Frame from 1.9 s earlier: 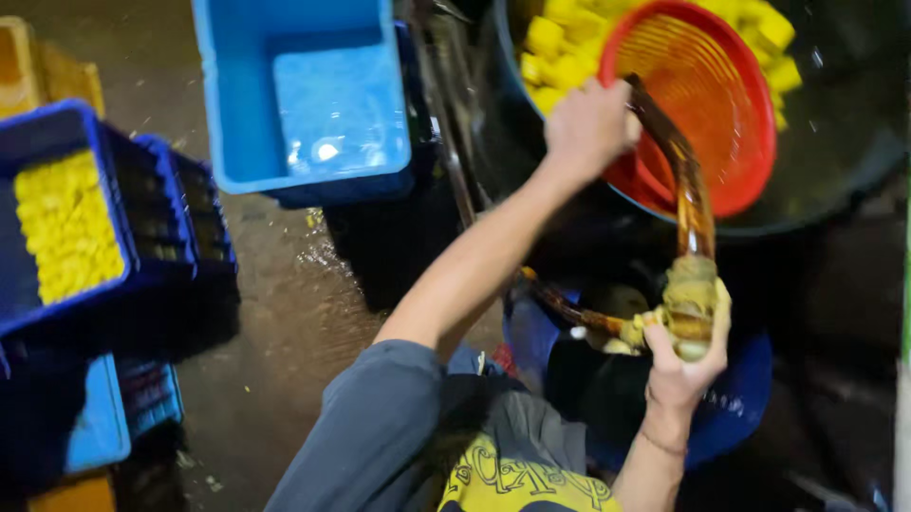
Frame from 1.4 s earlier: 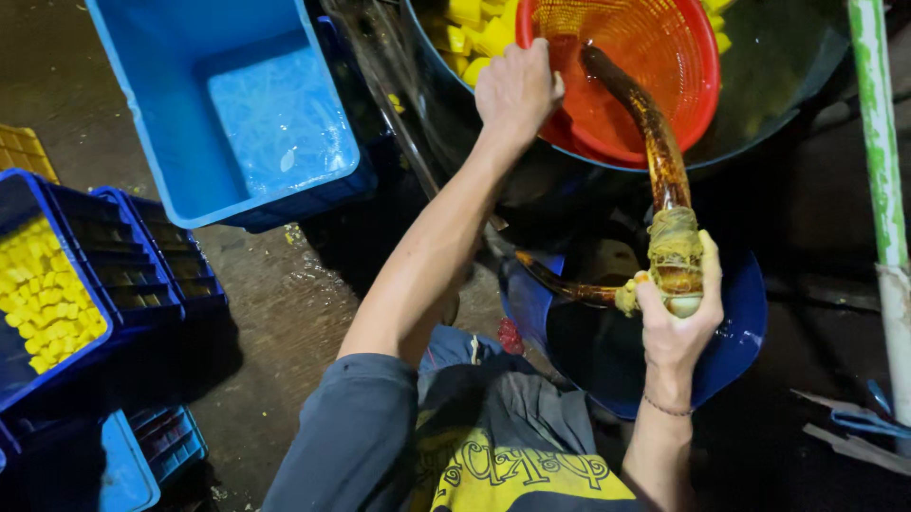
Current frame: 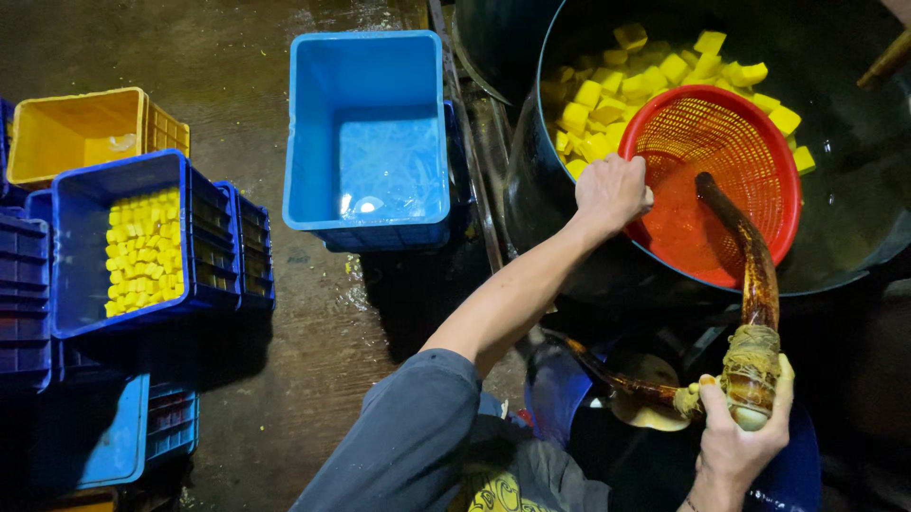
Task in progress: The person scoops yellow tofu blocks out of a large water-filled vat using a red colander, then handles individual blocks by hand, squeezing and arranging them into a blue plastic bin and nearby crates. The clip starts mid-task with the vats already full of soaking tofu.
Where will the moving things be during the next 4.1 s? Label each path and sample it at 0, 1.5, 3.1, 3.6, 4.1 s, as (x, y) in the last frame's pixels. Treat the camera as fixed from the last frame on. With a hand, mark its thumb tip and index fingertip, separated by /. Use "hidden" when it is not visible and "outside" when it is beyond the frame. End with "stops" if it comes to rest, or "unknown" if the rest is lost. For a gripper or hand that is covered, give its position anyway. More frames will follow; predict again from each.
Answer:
red plastic colander: (709, 185) (712, 180) (698, 151) stops
bent brown siphon pipe with wrapped joints: (753, 356) (748, 348) hidden (728, 295) (724, 318)
left hand: (642, 185)/(631, 180) (642, 178)/(632, 174) (648, 161)/(634, 155) (643, 161)/(628, 150) (627, 160)/(617, 152)

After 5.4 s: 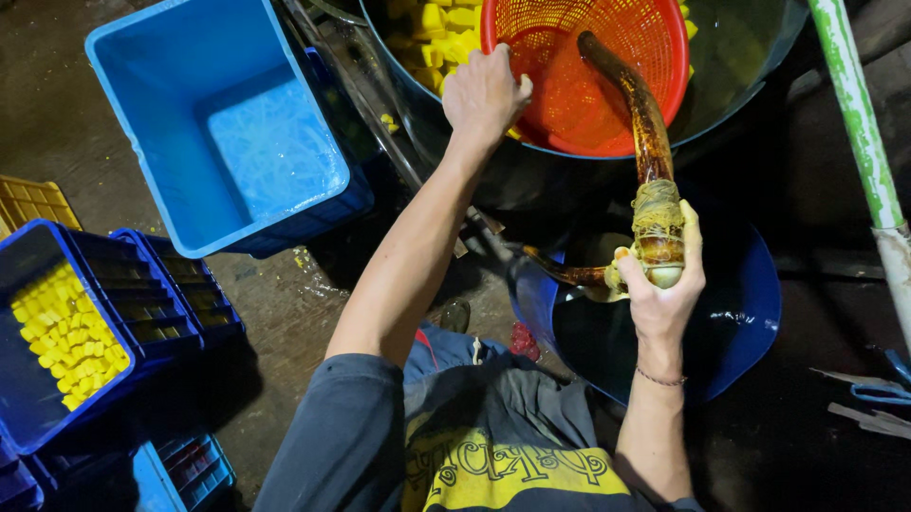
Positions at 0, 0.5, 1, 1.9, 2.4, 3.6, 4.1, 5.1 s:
red plastic colander: (585, 60) (590, 59) (584, 39) (566, 57) (567, 57) (573, 40) (575, 28) (575, 47)
bent brown siphon pipe with wrapped joints: (658, 213) (662, 206) (657, 151) (666, 193) (663, 185) (660, 159) stops
left hand: (526, 76)/(500, 61) (531, 76)/(506, 58) (540, 86)/(516, 43) (499, 84)/(494, 74) (501, 79)/(494, 71) (503, 77)/(501, 73) (507, 73)/(505, 72) (510, 86)/(506, 72)
right hand: (620, 255)/(678, 199) (628, 250)/(683, 196) (627, 192)/(671, 137) (635, 236)/(685, 181) (635, 228)/(682, 176) (632, 201)/(678, 151) stops

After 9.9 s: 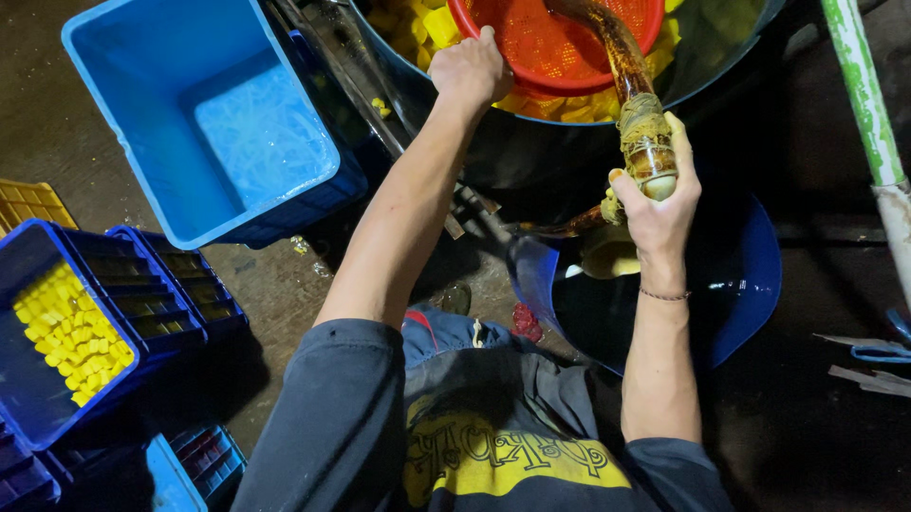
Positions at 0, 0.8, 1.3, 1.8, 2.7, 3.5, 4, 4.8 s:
red plastic colander: (557, 21) (558, 21) (557, 22) (557, 23) (557, 24) (560, 30) (578, 52) (563, 97)
bent brown siphon pipe with wrapped joints: (643, 124) (643, 121) (644, 122) (644, 121) (646, 119) (650, 122) (671, 131) (691, 336)
left hand: (484, 51)/(483, 45) (487, 51)/(483, 44) (486, 50)/(483, 44) (492, 58)/(484, 45) (486, 47)/(482, 41) (499, 67)/(489, 45) (516, 65)/(510, 46) (552, 116)/(552, 106)
right hand: (614, 173)/(661, 112) (615, 172)/(662, 112) (615, 174)/(662, 111) (616, 172)/(662, 110) (616, 171)/(664, 108) (621, 171)/(667, 110) (642, 181)/(687, 124) unknown

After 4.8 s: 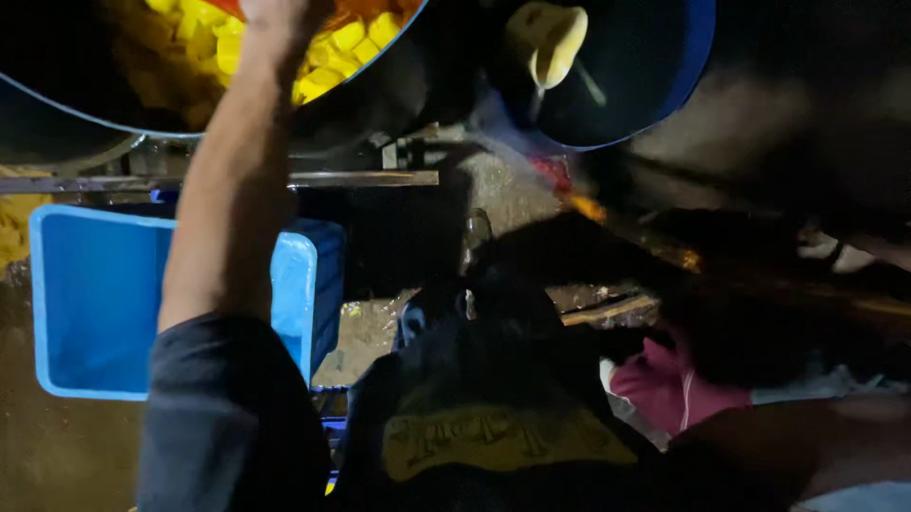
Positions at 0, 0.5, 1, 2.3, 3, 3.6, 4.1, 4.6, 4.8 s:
red plastic colander: (320, 9) (484, 11) (652, 13) (595, 86) stops
bent brown siphon pipe with wrapped joints: (610, 71) (682, 115) hidden hidden hidden hidden hidden hidden hidden

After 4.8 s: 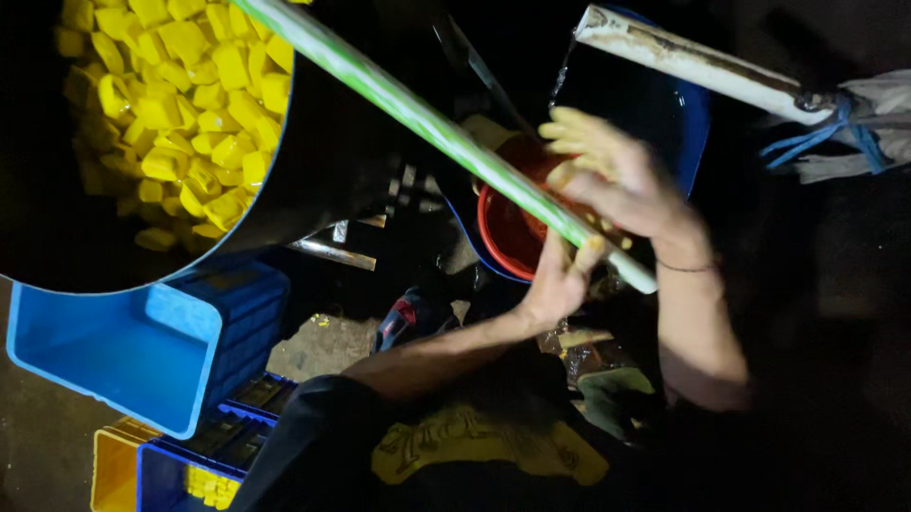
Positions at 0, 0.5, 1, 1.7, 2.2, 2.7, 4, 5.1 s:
white pipe with worn green paint: (427, 125) (421, 113) (506, 174) hidden hidden hidden hidden hidden
long white pipe with green paint: (477, 68) (477, 68) (433, 14) outside (113, 25) (281, 49) outside outside
left hand: (597, 240)/(586, 216) (495, 184)/(456, 138) (498, 187)/(476, 175) (482, 233)/(460, 204) (501, 131)/(434, 66) outside outside outside
right hand: (558, 177)/(557, 114) (523, 151)/(523, 127) (468, 69)/(474, 36) (505, 68)/(524, 58) (335, 113)/(338, 29) (455, 125)/(474, 123) (597, 50)/(619, 0) (591, 64)/(607, 18)

